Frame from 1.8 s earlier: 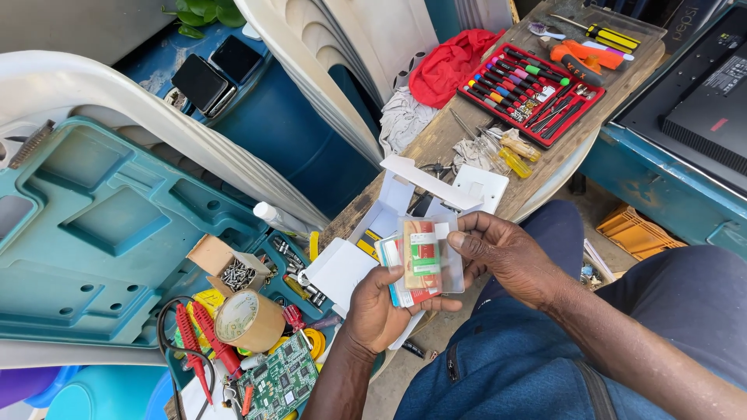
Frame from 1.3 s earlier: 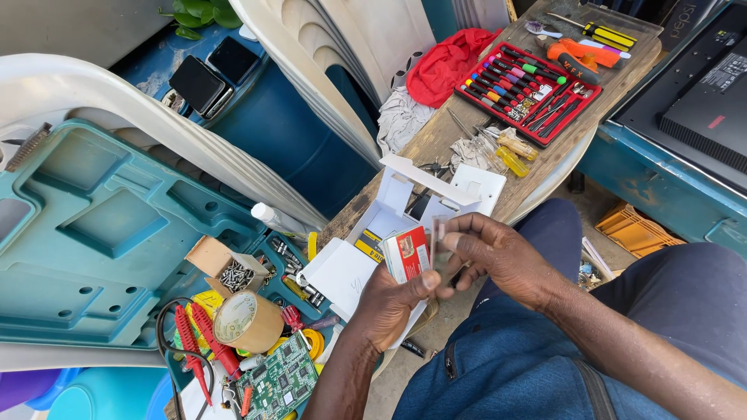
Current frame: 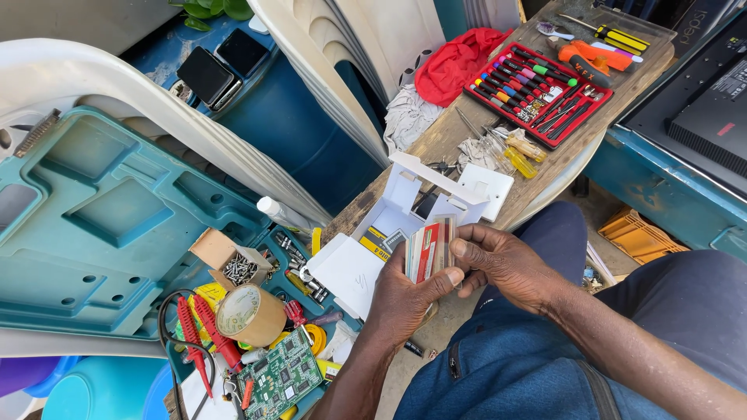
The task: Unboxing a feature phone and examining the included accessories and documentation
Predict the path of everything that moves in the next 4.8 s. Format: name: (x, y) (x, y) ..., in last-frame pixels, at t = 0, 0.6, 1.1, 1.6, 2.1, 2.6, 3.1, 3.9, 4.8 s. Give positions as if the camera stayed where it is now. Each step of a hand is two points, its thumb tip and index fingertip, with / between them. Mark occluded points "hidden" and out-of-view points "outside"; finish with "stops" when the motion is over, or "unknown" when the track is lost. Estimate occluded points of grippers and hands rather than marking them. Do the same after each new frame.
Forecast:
stack of assorted SIM cards: (417, 254) (394, 254) (382, 245) stops
small green and white SIM card: hidden (426, 249) (427, 245) (428, 241) (428, 241) (435, 243) (438, 243) (457, 244) (482, 270)
left hand: (457, 273)/(437, 245) (404, 255)/(419, 242) (408, 256)/(400, 234) (408, 255)/(396, 230) (407, 253)/(401, 235) stops
right hand: (451, 243)/(437, 242) (457, 244)/(454, 213) (467, 246)/(458, 235) (462, 250)/(459, 230) (456, 253)/(444, 242) (455, 247)/(444, 252) (457, 246)/(449, 255) (456, 244)/(460, 246) (462, 243)/(462, 250)

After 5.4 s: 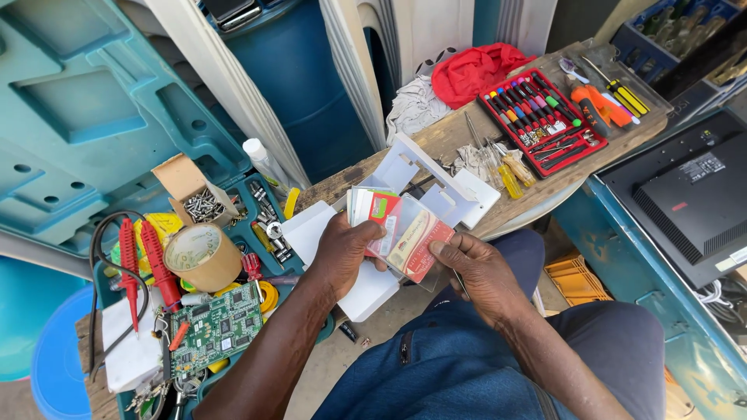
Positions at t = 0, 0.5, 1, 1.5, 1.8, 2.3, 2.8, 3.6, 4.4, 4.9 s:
clear plastic card holder: (410, 239) (412, 238) (410, 234) (409, 233) (405, 233) (402, 232) (404, 232) (413, 230) (412, 225) (411, 222)
small green and white SIM card: (459, 281) (462, 283) (473, 280) (470, 282) (475, 283) (481, 279) (472, 286) (467, 280) (472, 286) (469, 289)
cream and dark red card: (419, 245) (424, 241) (436, 244) (441, 251) (445, 252) (454, 251) (446, 259) (442, 265) (437, 258) (435, 260)
red U Club Card: hidden hidden (415, 235) (418, 238) (417, 237) (415, 235) (416, 238) (432, 237) (453, 235) (450, 237)
right hand: (431, 243)/(439, 255) (433, 244)/(437, 248) (445, 246)/(440, 242) (442, 243)/(442, 243) (446, 246)/(443, 239) (458, 239)/(451, 240) (440, 245)/(442, 248) (438, 252)/(445, 247) (431, 246)/(440, 248) (433, 244)/(450, 253)

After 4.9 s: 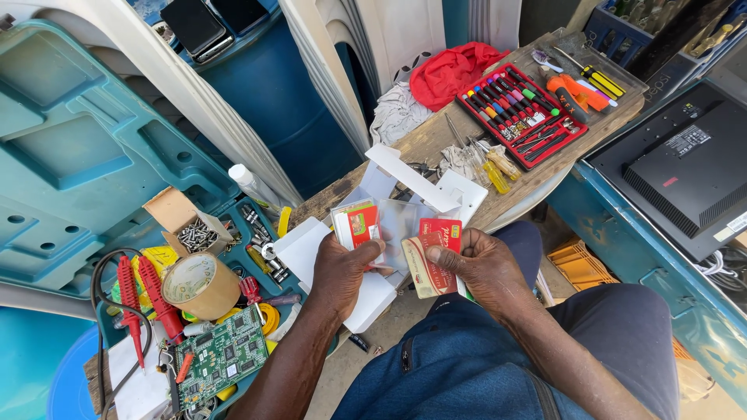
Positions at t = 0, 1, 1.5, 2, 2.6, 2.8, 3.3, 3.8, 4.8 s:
stack of assorted SIM cards: (356, 225) (354, 229) (353, 227) (356, 225) (361, 228) (370, 234) (368, 235) (360, 230) (360, 229)
clear plastic card holder: (400, 230) (401, 233) (397, 234) (398, 231) (394, 235) (394, 240) stops
small green and white SIM card: (465, 291) (472, 294) (466, 291) (471, 288) (465, 286) (459, 286) stops
cream and dark red card: (428, 265) (428, 267) (430, 264) (435, 258) (429, 258) (423, 259) (418, 259) (416, 261) (409, 259)
red U Club Card: (440, 240) (422, 242) (420, 237) (428, 233) (420, 236) (414, 237) (404, 241) (399, 241) (404, 237)
left hand: (385, 244)/(378, 222) (391, 238)/(374, 219) (386, 246)/(382, 225) (393, 239)/(381, 220) (383, 242)/(380, 213) (385, 253)/(388, 229) (391, 249)/(386, 238) (389, 246)/(373, 241) (389, 241)/(376, 236)
right hand: (424, 249)/(442, 256) (438, 249)/(429, 251) (432, 246)/(431, 236) (433, 240)/(436, 236) (430, 242)/(429, 236) (427, 241)/(425, 234) (418, 242)/(414, 237) stops

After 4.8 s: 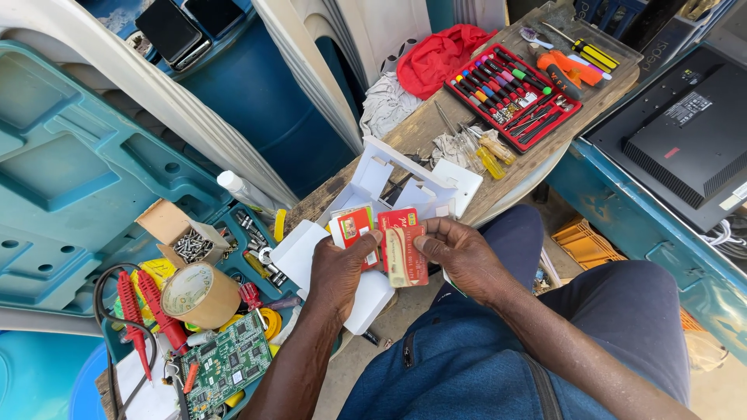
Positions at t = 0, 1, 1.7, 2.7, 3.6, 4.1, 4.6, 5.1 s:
clear plastic card holder: (391, 238) (400, 241) (393, 243) (381, 253) (399, 244) stops
small green and white SIM card: (452, 281) (499, 269) (485, 276) (463, 283) (461, 279) (458, 281) (459, 284) (465, 292)
cream and dark red card: (405, 255) (471, 252) (450, 261) (427, 259) (432, 244) (429, 247) (422, 252) (405, 246)
red U Club Card: (398, 233) (488, 231) (436, 236) (420, 240) (430, 236) (428, 240) (424, 246) (408, 241)
left hand: (382, 239)/(370, 235) (373, 246)/(362, 236) (374, 247)/(365, 230) (381, 240)/(377, 227) (392, 233)/(390, 225) (392, 232)/(386, 223) (388, 235)/(383, 225) (387, 230)/(384, 218)
right hand: (413, 239)/(409, 232) (474, 224)/(451, 214) (449, 243)/(445, 225) (432, 236)/(432, 239) (445, 223)/(445, 232) (442, 224)/(443, 233) (434, 232)/(435, 236) (428, 233)/(427, 232)

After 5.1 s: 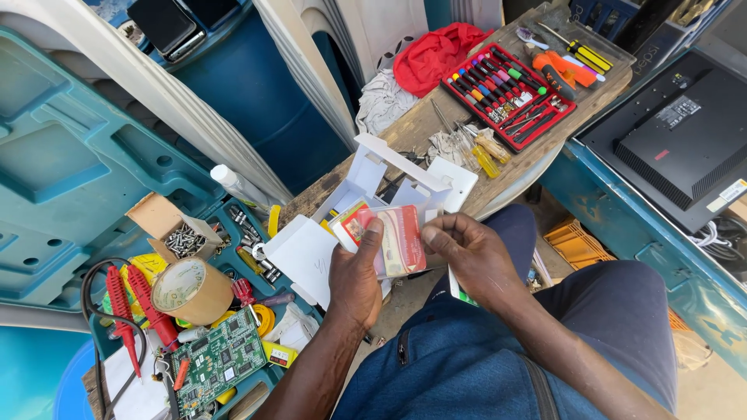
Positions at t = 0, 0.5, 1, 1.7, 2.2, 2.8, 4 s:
small green and white SIM card: (460, 288) (461, 296) (473, 252) (418, 288) (424, 249) stops
cream and dark red card: (400, 241) (377, 237) (372, 239) (376, 230) (379, 237) stops
left hand: (383, 225)/(380, 214) (385, 223)/(387, 214) (384, 228)/(383, 217) (401, 234)/(384, 222) (386, 222)/(380, 212) stops
right hand: (423, 229)/(422, 228) (421, 240)/(409, 226) (469, 210)/(447, 216) (423, 268)/(411, 246) (438, 233)/(431, 217) (437, 235)/(429, 220) (435, 238)/(428, 219)

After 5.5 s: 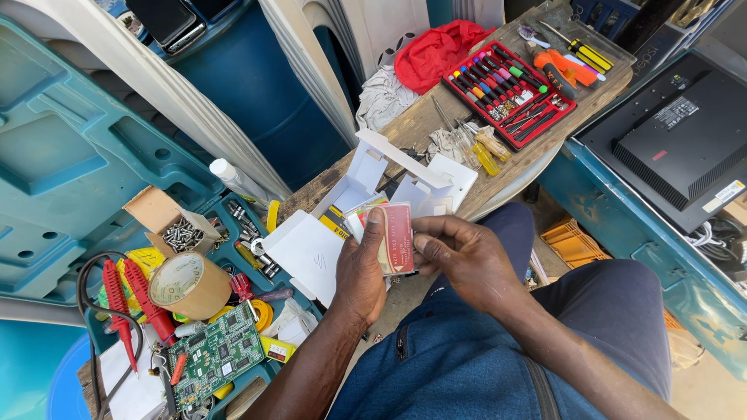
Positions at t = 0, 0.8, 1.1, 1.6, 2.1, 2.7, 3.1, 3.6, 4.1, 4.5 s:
stack of assorted SIM cards: (364, 224) (370, 233) (364, 230) (369, 232) (376, 235) (386, 234) (391, 235) (374, 232) (384, 233) (389, 237)
clear plastic card holder: (393, 239) (434, 223) (432, 225) (433, 227) (423, 239) (417, 232) (418, 237) (432, 231) (434, 237) (425, 241)
small green and white SIM card: hidden (427, 234) (425, 237) (428, 238) (420, 253) (417, 243) (420, 248) (429, 244) (431, 255) (424, 253)
cream and dark red card: (393, 239) (434, 216) (433, 218) (433, 220) (423, 233) (417, 228) (417, 229) (432, 225) (435, 230) (426, 236)
left hand: (377, 208)/(385, 213) (344, 208)/(386, 206) (376, 219)/(384, 210) (326, 208)/(390, 204) (350, 207)/(392, 205) (367, 206)/(392, 198) (363, 207)/(393, 201) (332, 201)/(368, 196) (350, 188)/(370, 196) (373, 193)/(384, 211)
right hand: (416, 240)/(412, 225) (431, 234)/(421, 216) (437, 249)/(423, 215) (433, 244)/(424, 214) (408, 241)/(414, 229) (395, 254)/(410, 222) (387, 276)/(415, 202) (413, 249)/(415, 214) (418, 238)/(417, 224) (393, 270)/(403, 227)

